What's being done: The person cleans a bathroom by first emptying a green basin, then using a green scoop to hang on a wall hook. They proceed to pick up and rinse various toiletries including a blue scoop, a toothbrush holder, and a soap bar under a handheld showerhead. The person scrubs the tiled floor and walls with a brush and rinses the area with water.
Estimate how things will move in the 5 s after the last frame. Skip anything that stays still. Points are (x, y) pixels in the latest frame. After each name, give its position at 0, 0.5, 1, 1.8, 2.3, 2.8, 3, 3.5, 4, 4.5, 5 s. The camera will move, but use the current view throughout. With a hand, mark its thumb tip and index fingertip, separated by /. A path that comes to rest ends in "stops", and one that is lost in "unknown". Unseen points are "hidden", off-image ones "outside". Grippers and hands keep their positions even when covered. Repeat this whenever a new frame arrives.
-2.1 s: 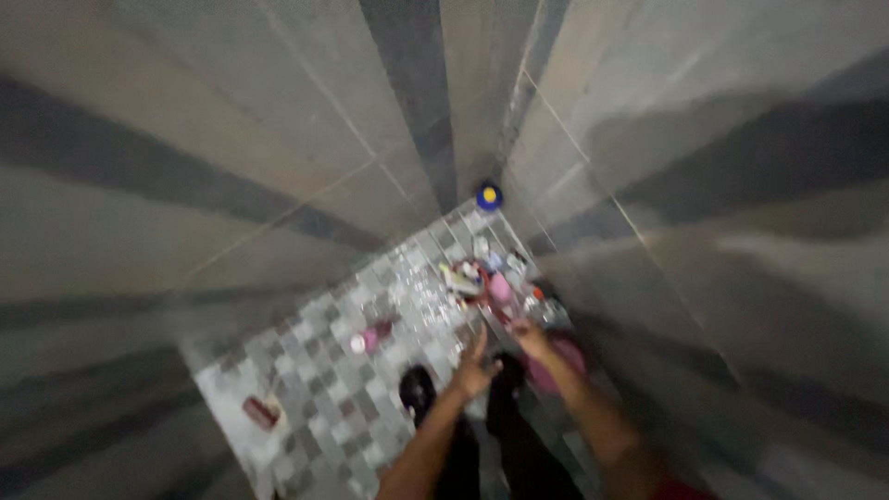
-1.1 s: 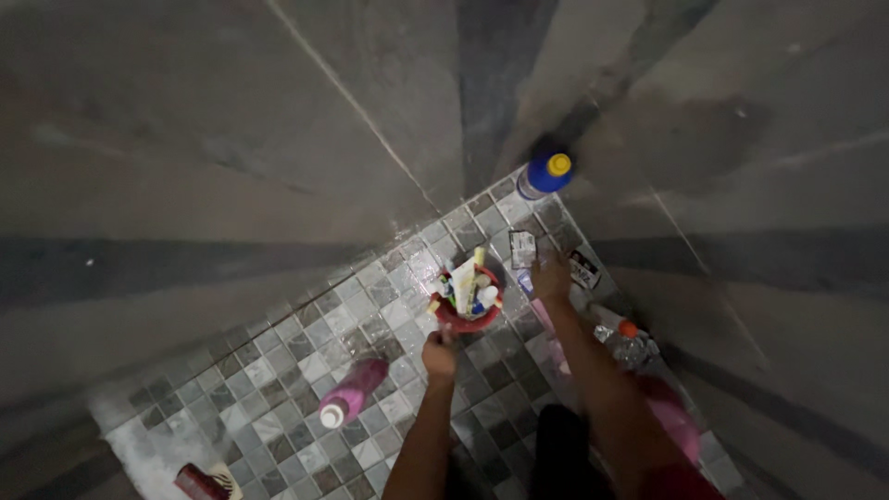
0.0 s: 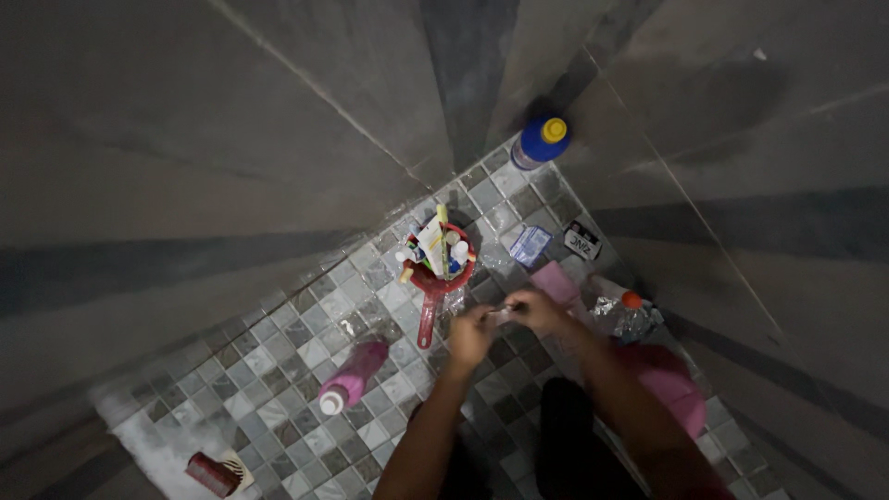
red scoop holding toiletries: (439, 260) (439, 260) (439, 260) (439, 260) (439, 260) (439, 257) (445, 239) (466, 207) (460, 229) stops
small white sachet: (500, 315) (455, 309) hidden hidden hidden hidden hidden hidden hidden hidden hidden
blue and black ZINC sachets: (556, 244) (556, 244) (531, 246) (515, 261) (503, 275) (580, 221) (593, 218) (581, 231) (541, 289) (529, 418) outside
left hand: (491, 315)/(493, 308) (447, 310)/(437, 300) (427, 278)/(401, 263) (492, 290)/(480, 280) (487, 291)/(481, 293) (438, 297)/(418, 288) (444, 281)/(429, 268) (450, 250)/(431, 231) (494, 317)/(477, 302) (483, 416)/(478, 407) outside
right hand: (503, 316)/(502, 309) (573, 238)/(581, 226) (531, 245)/(542, 231) (516, 266)/(516, 258) (512, 273)/(504, 274) (571, 227)/(581, 235) (586, 228)/(591, 234) (577, 237)/(592, 221) (549, 286)/(547, 286) (534, 435)/(530, 411) outside

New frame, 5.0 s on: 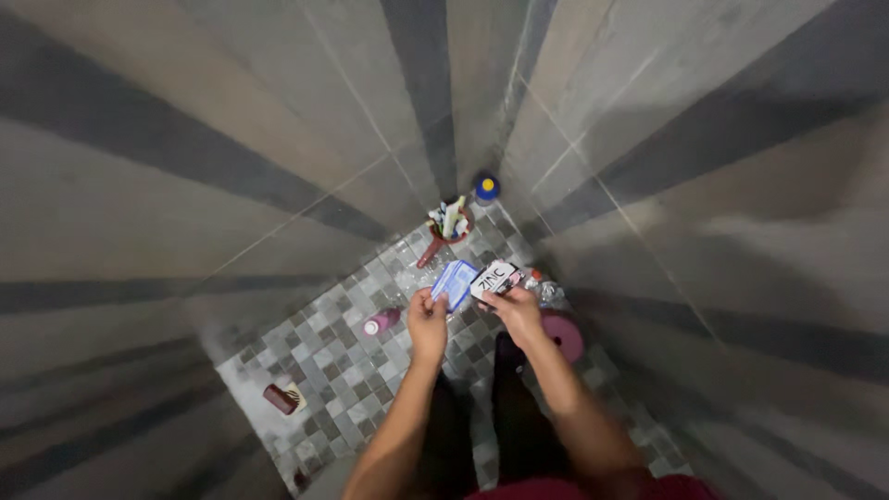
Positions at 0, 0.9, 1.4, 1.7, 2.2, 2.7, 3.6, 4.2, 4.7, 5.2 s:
blue and black ZINC sachets: (475, 283) (390, 322) (273, 421) (235, 458) outside outside outside outside outside outside
left hand: (444, 296)/(440, 292) (378, 344)/(380, 342) (265, 448)/(270, 439) (228, 487)/(232, 474) outside outside outside outside outside outside
right hand: (487, 293)/(485, 288) (451, 332)/(424, 351) (383, 423)/(358, 391) (341, 445)/(324, 426) (273, 494)/(259, 474) outside outside outside outside outside

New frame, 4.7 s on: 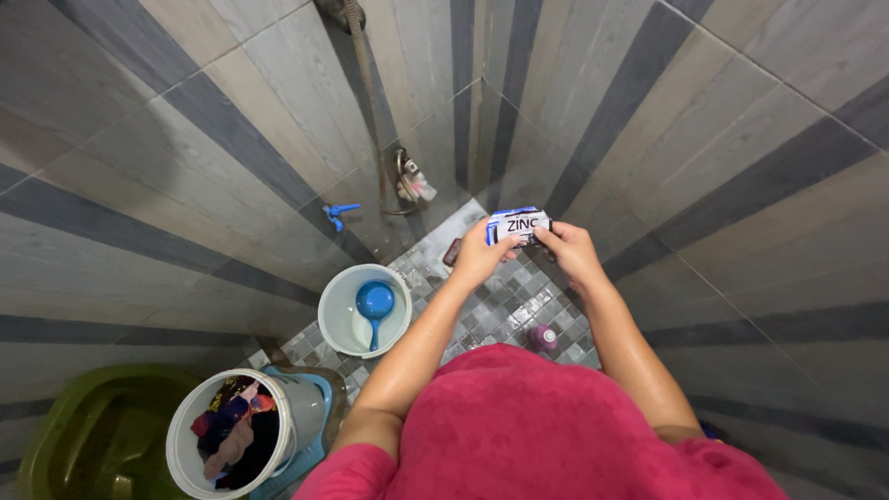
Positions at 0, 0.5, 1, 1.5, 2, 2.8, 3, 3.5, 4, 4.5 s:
blue and black ZINC sachets: (518, 228) (515, 237) (495, 231) (498, 233) (480, 244) (460, 221) (442, 227) (409, 242) (400, 238) (422, 260)
left hand: (516, 238)/(511, 224) (507, 243)/(510, 235) (486, 247)/(485, 229) (492, 254)/(488, 230) (476, 258)/(472, 253) (394, 273)/(397, 269) (352, 277)/(358, 275) (310, 297)/(316, 295) (324, 262)/(330, 274) (354, 202)/(345, 221)
right hand: (537, 231)/(533, 235) (524, 240)/(524, 234) (492, 233)/(500, 234) (496, 229)/(493, 228) (477, 238)/(474, 237) (457, 209)/(455, 211) (439, 214)/(438, 216) (407, 226)/(407, 230) (398, 225)/(399, 227) (419, 246)/(420, 249)

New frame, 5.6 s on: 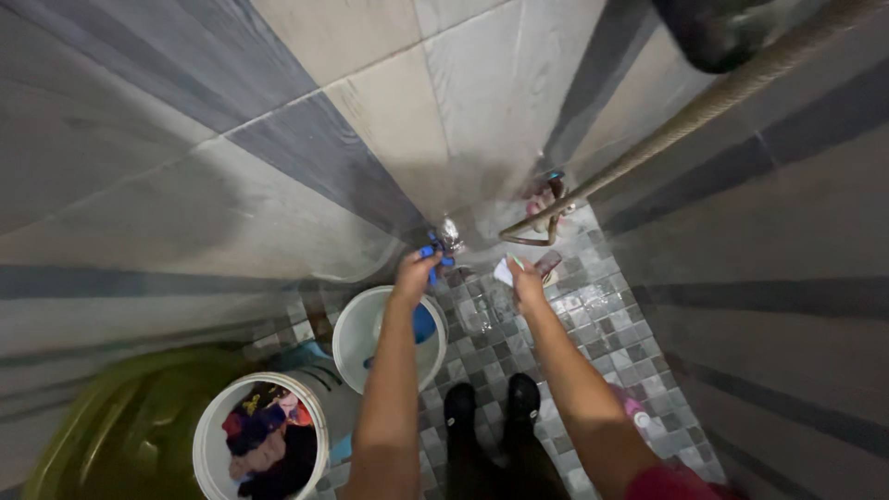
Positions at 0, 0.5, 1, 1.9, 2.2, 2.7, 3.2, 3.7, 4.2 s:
blue and black ZINC sachets: (508, 269) (492, 253) (469, 256) (482, 243) (471, 239) (469, 250) (499, 266) (596, 198) (551, 179)
left hand: (434, 253)/(443, 254) (481, 242)/(488, 240) (491, 255)/(489, 244) (473, 248)/(474, 239) (467, 242)/(467, 229) (476, 243)/(479, 248) (472, 268)/(472, 263) (495, 278)/(494, 287) (480, 289)/(488, 298)
right hand: (507, 257)/(503, 258) (486, 256)/(488, 246) (493, 265)/(489, 253) (476, 254)/(475, 255) (468, 260)/(469, 263) (481, 261)/(479, 259) (506, 271)/(504, 260) (604, 204)/(605, 197) (564, 175)/(570, 168)

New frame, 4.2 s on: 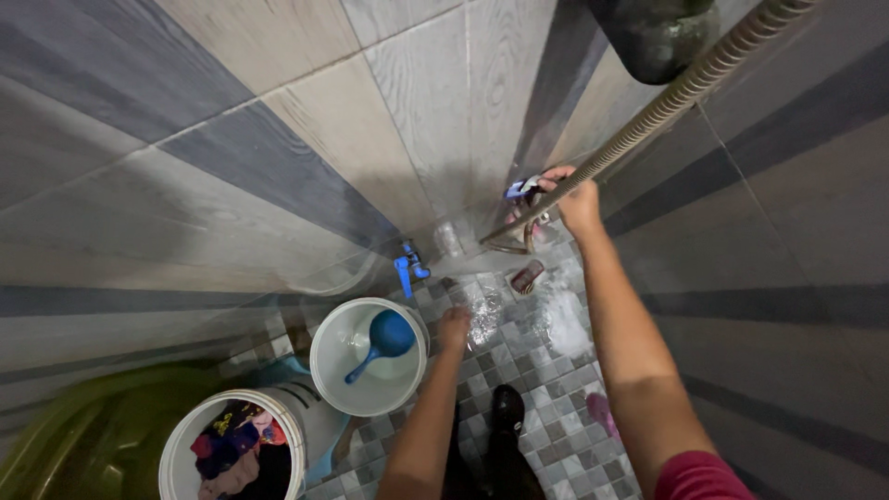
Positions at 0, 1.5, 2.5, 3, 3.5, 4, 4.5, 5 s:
red scrub brush: (526, 275) (526, 275) (526, 275) (526, 275) (530, 271) (551, 257) (550, 258) (478, 276)
left hand: (461, 299)/(469, 307) (462, 280)/(459, 275) (453, 281)/(459, 271) (493, 267)/(500, 268) (531, 281)/(525, 270) (553, 267)/(541, 263) (536, 274)/(533, 258) (426, 294)/(403, 280)
right hand: (539, 184)/(545, 176) (569, 197)/(583, 180) (498, 257)/(489, 256) (523, 259)/(512, 253) (566, 286)/(561, 278) (568, 291)/(565, 283) (557, 250)/(543, 243) (485, 259)/(474, 261)

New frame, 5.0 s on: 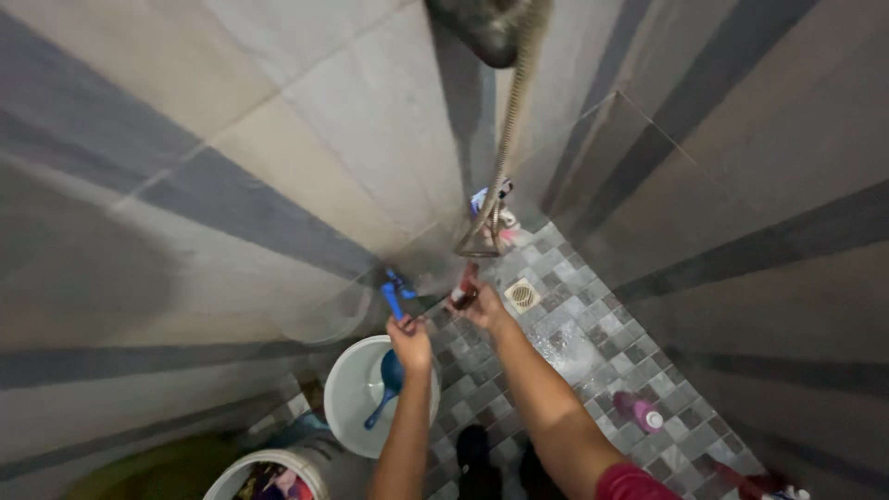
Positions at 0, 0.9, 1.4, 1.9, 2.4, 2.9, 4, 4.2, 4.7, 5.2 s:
red scrub brush: (465, 286) (426, 277) (474, 302) (441, 300) (570, 396) outside outside outside outside outside
blue tap handle: (393, 297) (393, 297) (393, 297) (393, 297) (393, 276) (390, 289) (390, 289) (390, 289) (390, 289) hidden
left hand: (419, 312)/(396, 304) (434, 318)/(433, 313) (415, 272)/(424, 262) (408, 304)/(390, 298) (420, 277)/(388, 262) (597, 442)/(592, 414) outside outside outside outside
right hand: (470, 270)/(459, 274) (441, 258)/(435, 261) (485, 284)/(476, 283) (453, 271)/(444, 274) (567, 360)/(559, 359) outside outside outside outside outside

